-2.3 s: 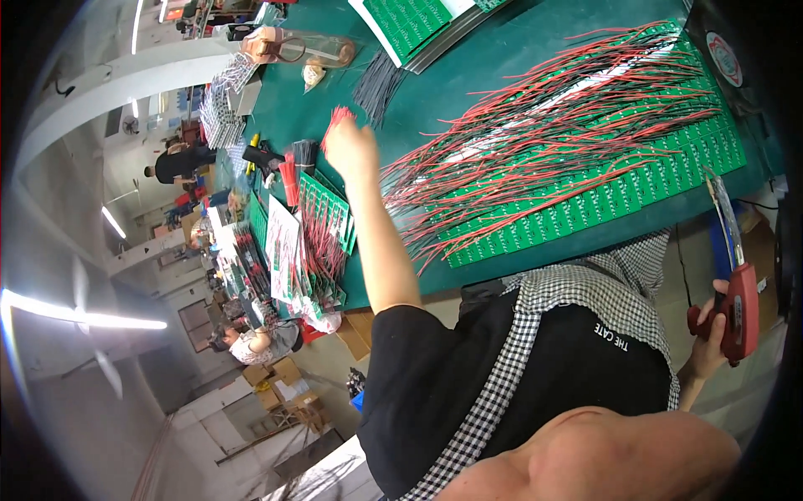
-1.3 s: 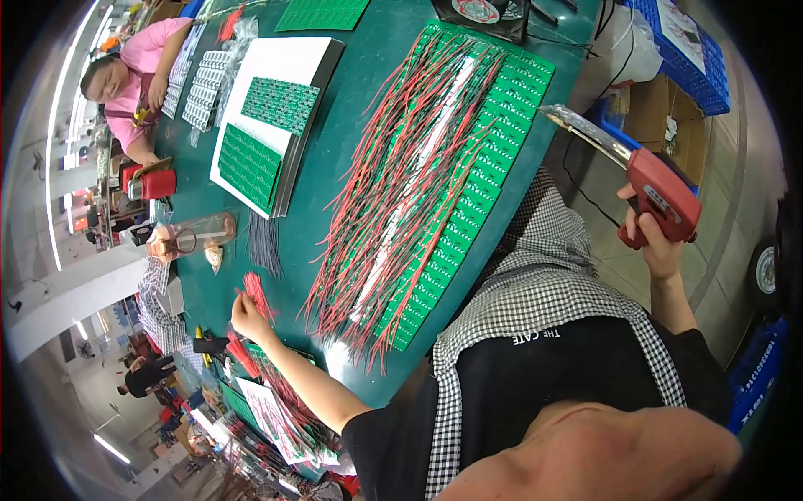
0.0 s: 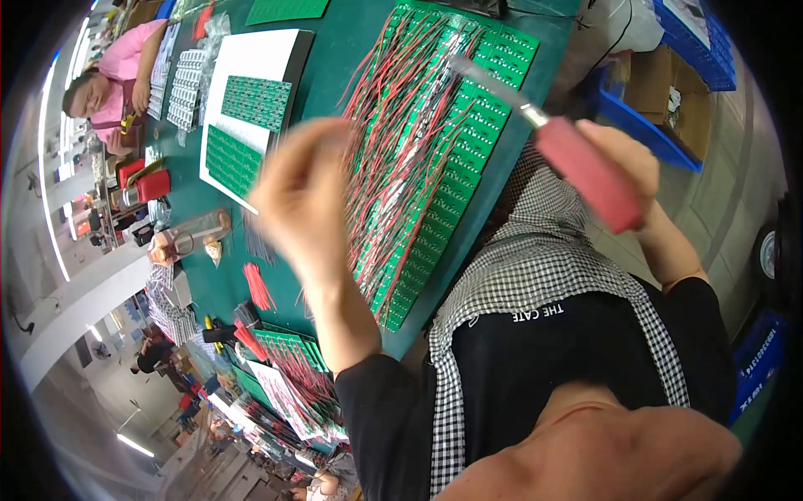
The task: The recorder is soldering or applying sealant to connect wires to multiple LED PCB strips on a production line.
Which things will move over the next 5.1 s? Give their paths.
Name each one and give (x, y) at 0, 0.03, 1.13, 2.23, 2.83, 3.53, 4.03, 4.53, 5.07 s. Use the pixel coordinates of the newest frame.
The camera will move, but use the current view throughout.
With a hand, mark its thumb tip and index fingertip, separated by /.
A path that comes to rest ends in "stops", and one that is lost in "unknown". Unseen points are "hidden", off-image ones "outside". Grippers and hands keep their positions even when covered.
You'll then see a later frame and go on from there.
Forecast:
red soldering gun: (580, 163) (594, 162) (623, 164) (639, 146) (626, 148) (638, 142) (627, 151) (638, 139) (624, 139)
small bunch of red wires: (341, 138) (275, 135) (484, 121) (492, 103) (485, 107) (485, 103) (486, 104) (485, 95) (483, 91)
left hand: (344, 136)/(344, 128) (318, 130)/(321, 119) (474, 145)/(481, 122) (481, 125)/(477, 101) (480, 123)/(482, 108) (485, 121)/(485, 105) (482, 122)/(485, 105) (481, 115)/(482, 94) (486, 112)/(488, 87)
right hand: (579, 193)/(576, 129) (586, 188)/(587, 126) (612, 190)/(603, 140) (626, 176)/(613, 130) (616, 174)/(602, 126) (624, 165)/(609, 124) (613, 180)/(605, 125) (626, 164)/(613, 120) (622, 165)/(606, 120)

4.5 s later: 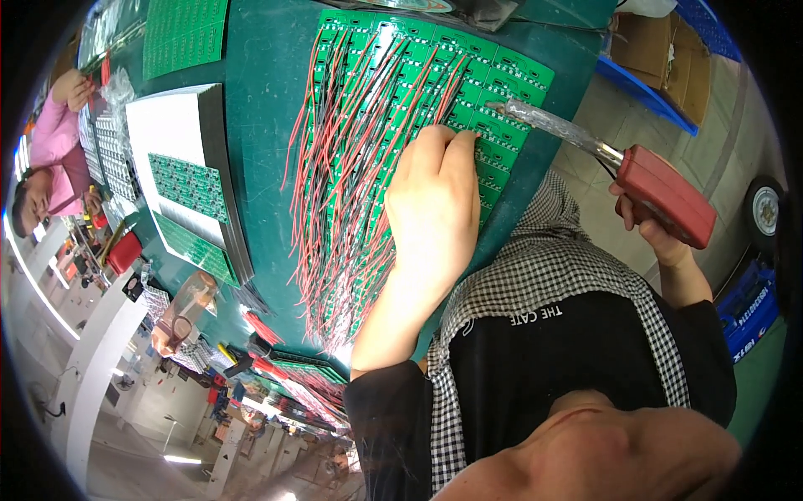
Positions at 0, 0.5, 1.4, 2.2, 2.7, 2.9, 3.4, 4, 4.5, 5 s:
red soldering gun: (657, 189) (640, 184) (662, 184) (652, 177) (656, 183) (662, 179) (673, 172) (666, 169) (680, 169) hidden
small bunch of red wires: (467, 130) (465, 127) (473, 120) (480, 108) (484, 99) (487, 99) (491, 97) (498, 72) (489, 71) hidden
left hand: (464, 160)/(463, 131) (470, 155)/(471, 122) (474, 154)/(475, 120) unknown
right hand: (638, 232)/(628, 145) (633, 227)/(619, 145) (647, 226)/(631, 149) (631, 211)/(627, 134) (633, 217)/(633, 138) (644, 219)/(636, 138) (654, 211)/(630, 162) (643, 205)/(636, 165) (659, 210)/(644, 146) unknown

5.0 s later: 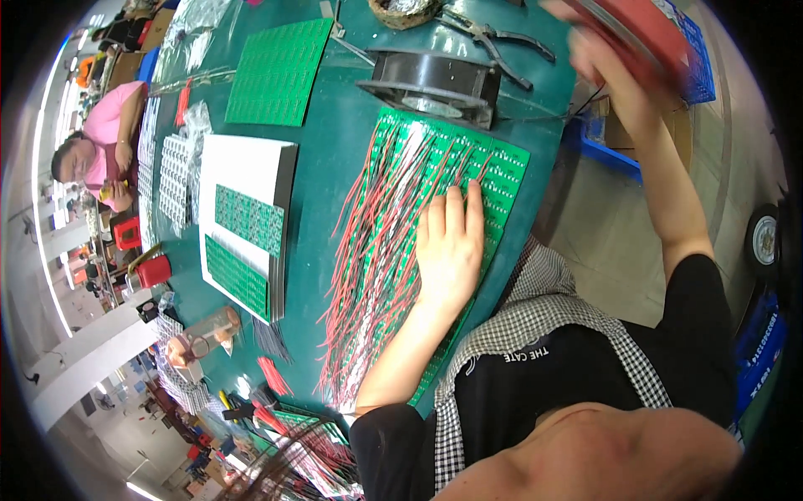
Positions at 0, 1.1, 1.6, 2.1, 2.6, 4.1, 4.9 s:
red soldering gun: (634, 31) (498, 165) (493, 169) (505, 164) (513, 178) (431, 317) (439, 309)
green PCB panel with red and black wires: (414, 238) (397, 295) (382, 326) (377, 343) (376, 367) stops
small bunch of black wires: hidden hidden hidden hidden (266, 297) (437, 373) (451, 373)
left hand: (466, 216)/(464, 185) (362, 324)/(335, 310) (434, 375)/(406, 350) (286, 340)/(274, 338) (266, 296)/(261, 293) (439, 370)/(445, 353) (453, 363)/(462, 351)
right hand: (591, 50)/(574, 14) (509, 170)/(466, 147) (501, 180)/(462, 149) (514, 177)/(474, 145) (519, 182)/(478, 156) (440, 354)/(425, 319) (453, 344)/(431, 316)

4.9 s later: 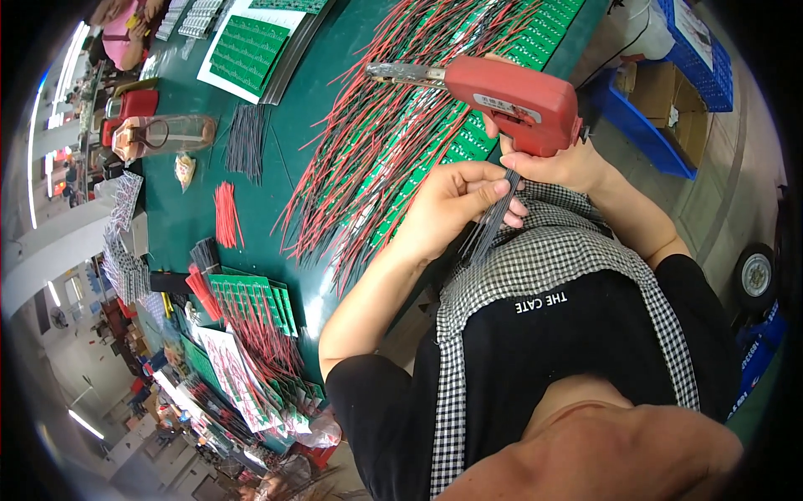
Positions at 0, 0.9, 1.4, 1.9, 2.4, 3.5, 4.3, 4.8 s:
red soldering gun: (504, 98) (503, 116) (500, 123) (501, 125) (502, 132) (587, 207) (415, 115) (398, 123)
small bunch of black wires: (497, 213) (495, 217) (495, 217) (498, 220) (499, 221) (418, 258) (436, 270) (420, 267)
left hand: (507, 191)/(517, 182) (506, 180)/(513, 177) (504, 177)/(511, 179) (509, 191)/(513, 185) (513, 189)/(517, 185) (408, 272)/(407, 252) (426, 273)/(426, 262) unknown
right hand: (510, 161)/(489, 112) (512, 168)/(491, 91) (515, 167)/(489, 88) (517, 170)/(490, 91) (518, 181)/(491, 93) (570, 248)/(551, 185) (426, 120)/(393, 130) (408, 119)/(372, 125)

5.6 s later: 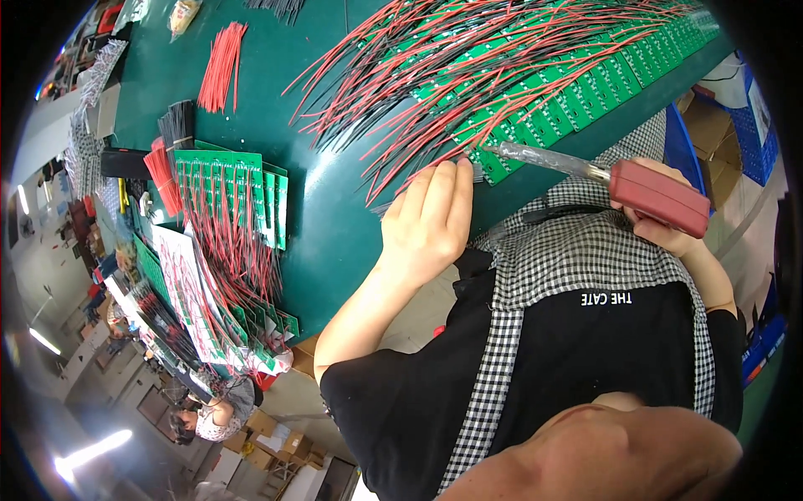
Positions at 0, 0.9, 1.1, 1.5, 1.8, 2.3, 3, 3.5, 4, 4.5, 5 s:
red soldering gun: (650, 194) (639, 191) (636, 191) (639, 201) (638, 193) (637, 192) (647, 180) (645, 181) (648, 186) (647, 182) (651, 177)
small bunch of black wires: (470, 175) (467, 174) (466, 176) (467, 177) (466, 177) (472, 174) (481, 171) (483, 164) stops
right hand: (636, 236)/(621, 172) (630, 231)/(613, 155) (628, 231)/(611, 154) (622, 238)/(619, 170) (630, 232)/(614, 158) (623, 234)/(614, 157) (639, 218)/(620, 146) (638, 218)/(619, 147) (635, 225)/(628, 145) (643, 222)/(621, 148) (647, 216)/(621, 144)

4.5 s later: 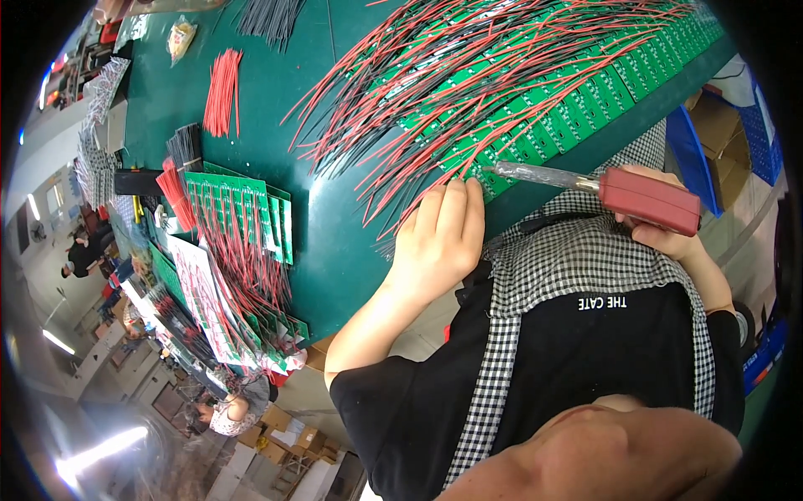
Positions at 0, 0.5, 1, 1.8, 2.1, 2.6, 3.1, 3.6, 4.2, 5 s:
red soldering gun: (641, 199) (646, 195) (649, 190) (652, 196) (661, 194) (661, 193) (656, 199) (666, 202) (669, 193) (671, 197)
small bunch of black wires: (467, 183) (468, 183) (480, 174) (482, 174) (519, 206) (497, 164) (496, 164) (494, 166) (510, 160) (511, 156)
left hand: (462, 207)/(467, 181) (461, 206)/(465, 182) (477, 197)/(482, 171) (474, 200)/(486, 167) (495, 215)/(504, 191) (491, 187)/(498, 158) (490, 187)/(498, 159) (490, 191)/(497, 160) (501, 184)/(516, 152) (503, 182)/(513, 149)
right hand: (635, 241)/(616, 162) (639, 236)/(616, 157) (644, 232)/(624, 156) (646, 236)/(625, 157) (652, 231)/(632, 157) (655, 232)/(635, 155) (646, 237)/(636, 165) (652, 241)/(647, 161) (663, 229)/(643, 153) (656, 235)/(654, 161)

